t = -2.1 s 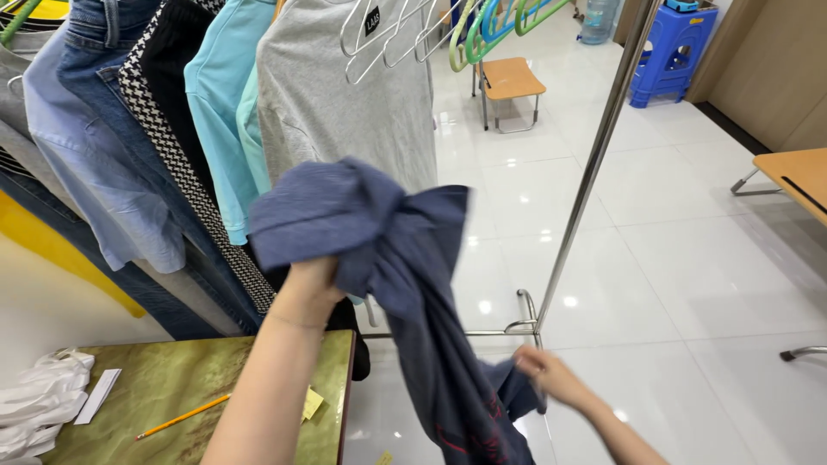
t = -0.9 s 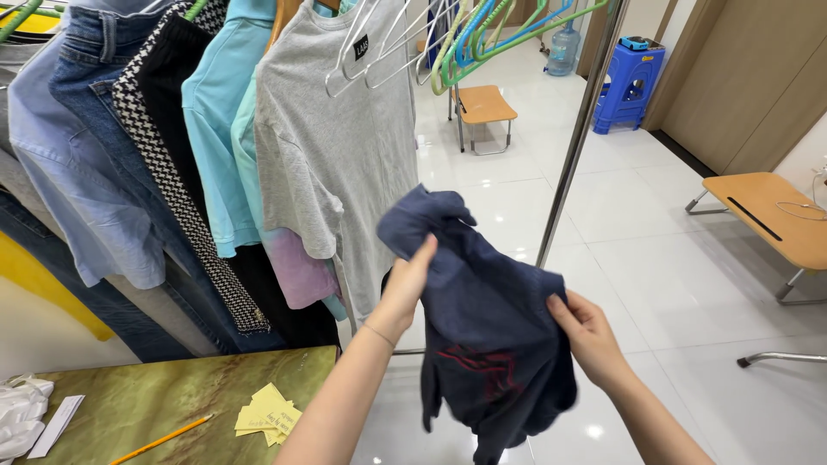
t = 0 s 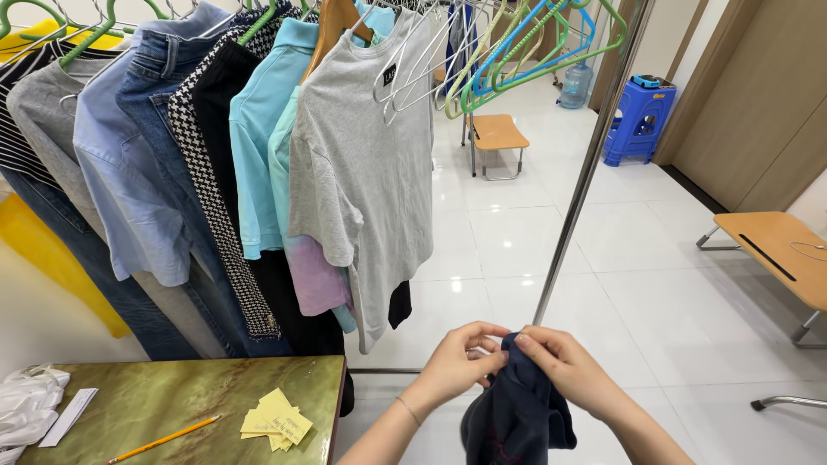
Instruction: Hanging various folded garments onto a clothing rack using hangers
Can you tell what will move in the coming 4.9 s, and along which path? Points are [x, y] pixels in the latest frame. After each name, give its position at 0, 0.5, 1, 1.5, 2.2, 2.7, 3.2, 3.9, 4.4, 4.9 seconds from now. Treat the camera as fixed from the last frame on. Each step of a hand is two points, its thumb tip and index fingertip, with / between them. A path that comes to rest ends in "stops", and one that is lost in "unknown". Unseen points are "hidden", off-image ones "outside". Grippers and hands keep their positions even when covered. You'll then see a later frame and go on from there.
navy blue T-shirt: [519, 407] [493, 406] [489, 381] [396, 303] [366, 211] [379, 298] [410, 362] [461, 363] [454, 389] [514, 394]
silver wire hanger: [403, 54] [403, 54] [403, 54] [403, 54] [412, 6] [461, 238] [499, 290] [568, 384] [514, 349] [633, 360]
left hand: [507, 355]/[511, 337] [467, 352]/[477, 354] [407, 300]/[422, 312] [360, 239]/[380, 216] [355, 194]/[373, 183] [365, 249]/[382, 224] [444, 301]/[468, 280] [484, 301]/[463, 306] [449, 312]/[417, 309] [457, 314]/[424, 308]
right hand: [517, 336]/[532, 365] [502, 370]/[500, 370] [591, 349]/[584, 333] [398, 183]/[383, 154] [406, 64]/[396, 33] [479, 283]/[462, 248] unknown

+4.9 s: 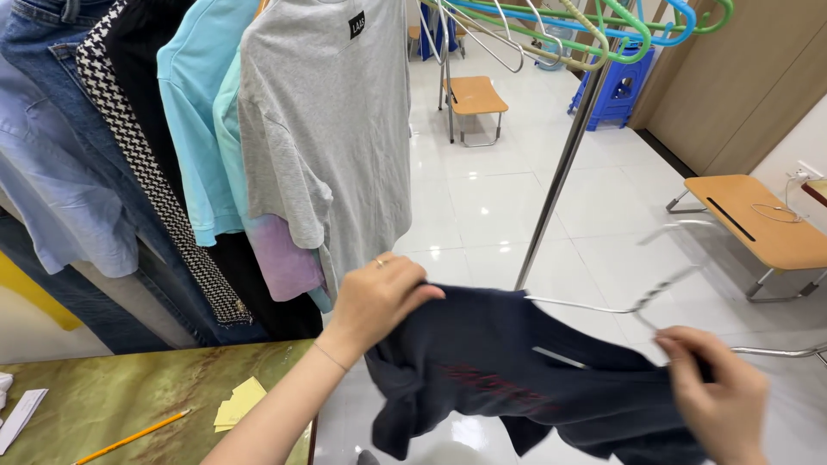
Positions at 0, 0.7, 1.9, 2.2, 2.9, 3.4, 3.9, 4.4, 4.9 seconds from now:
navy blue T-shirt: [504, 375] [453, 255] [416, 144] [392, 105] stops
silver wire hanger: [620, 336] [445, 217] outside stops
left hand: [444, 296]/[410, 292] [436, 236]/[437, 226] [375, 143]/[393, 137] [333, 251]/[356, 238] outside unknown
right hand: [662, 341]/[660, 339] [451, 259]/[449, 250] [377, 49]/[385, 28] [423, 205]/[421, 183] [212, 351]/[196, 339] outside outside outside outside

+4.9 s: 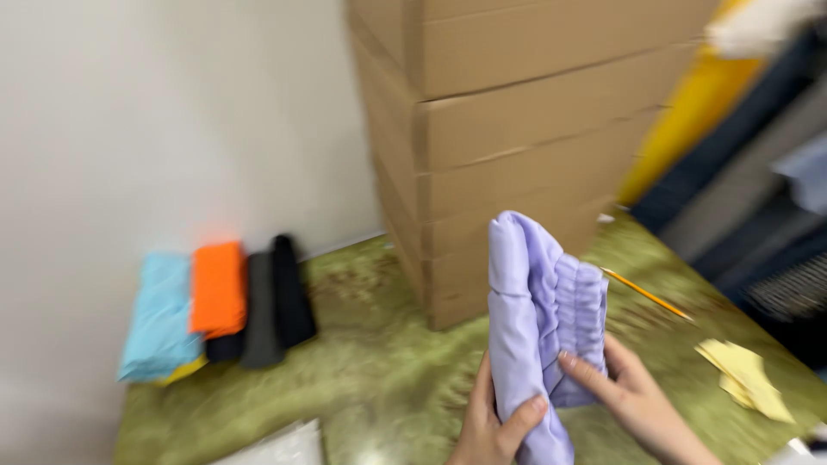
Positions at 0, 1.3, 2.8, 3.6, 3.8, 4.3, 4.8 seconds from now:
lavender satin shorts: [540, 329] outside outside outside outside outside outside
left hand: [539, 399]/[507, 340] outside outside outside outside outside outside
right hand: [564, 363]/[553, 336] outside unknown

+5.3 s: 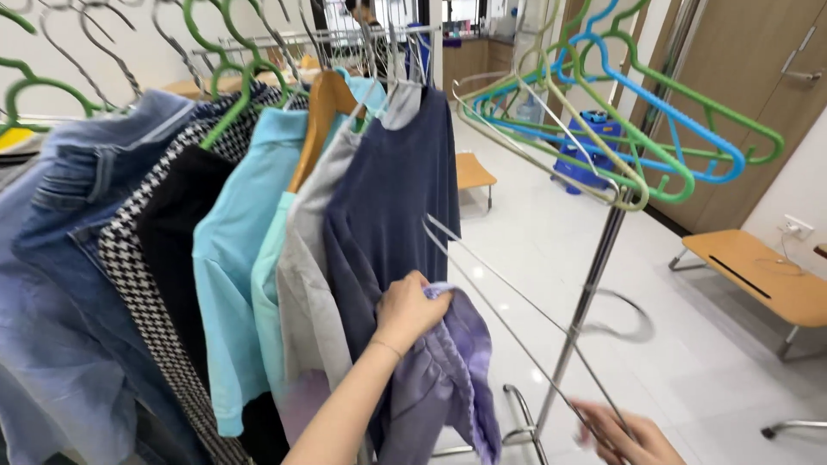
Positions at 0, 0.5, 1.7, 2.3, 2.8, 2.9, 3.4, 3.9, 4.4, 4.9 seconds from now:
lavender satin shorts: [446, 381] [503, 358] outside outside [574, 442] [544, 414] [463, 240] [439, 229] [446, 252] [448, 247]
silver wire hanger: [549, 349] [568, 418] [727, 458] [583, 429] [645, 369] [576, 338] [455, 75] [434, 81] [437, 99] hidden
left hand: [450, 291]/[427, 292] [531, 323]/[492, 309] [615, 423]/[557, 421] [484, 432]/[435, 433] [459, 295]/[454, 276] [467, 290]/[445, 264] [463, 212]/[464, 187] [413, 223]/[439, 219] [384, 275]/[407, 257] outside
right hand: [585, 398]/[558, 396] outside outside outside outside/[713, 441] outside/[645, 407] [434, 147]/[453, 117] [413, 128]/[426, 118] [433, 191]/[453, 134] [495, 372]/[483, 360]

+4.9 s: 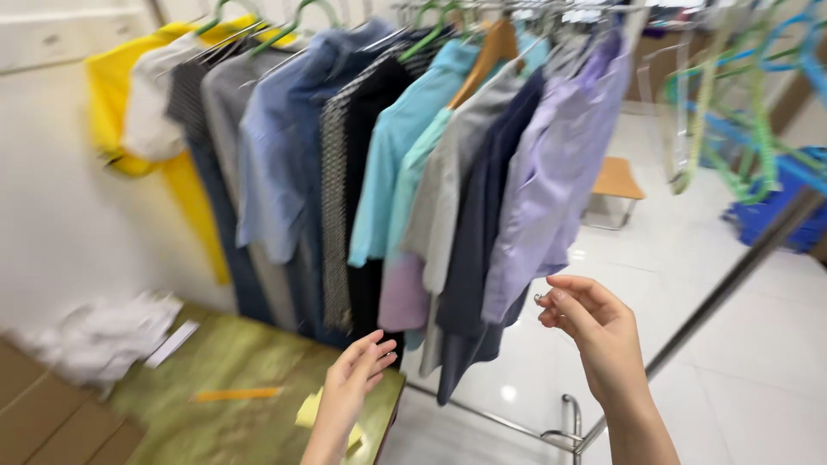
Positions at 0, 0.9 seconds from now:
left hand: [372, 347]/[383, 333] outside
right hand: [554, 295]/[547, 285] [167, 444]/[154, 437]

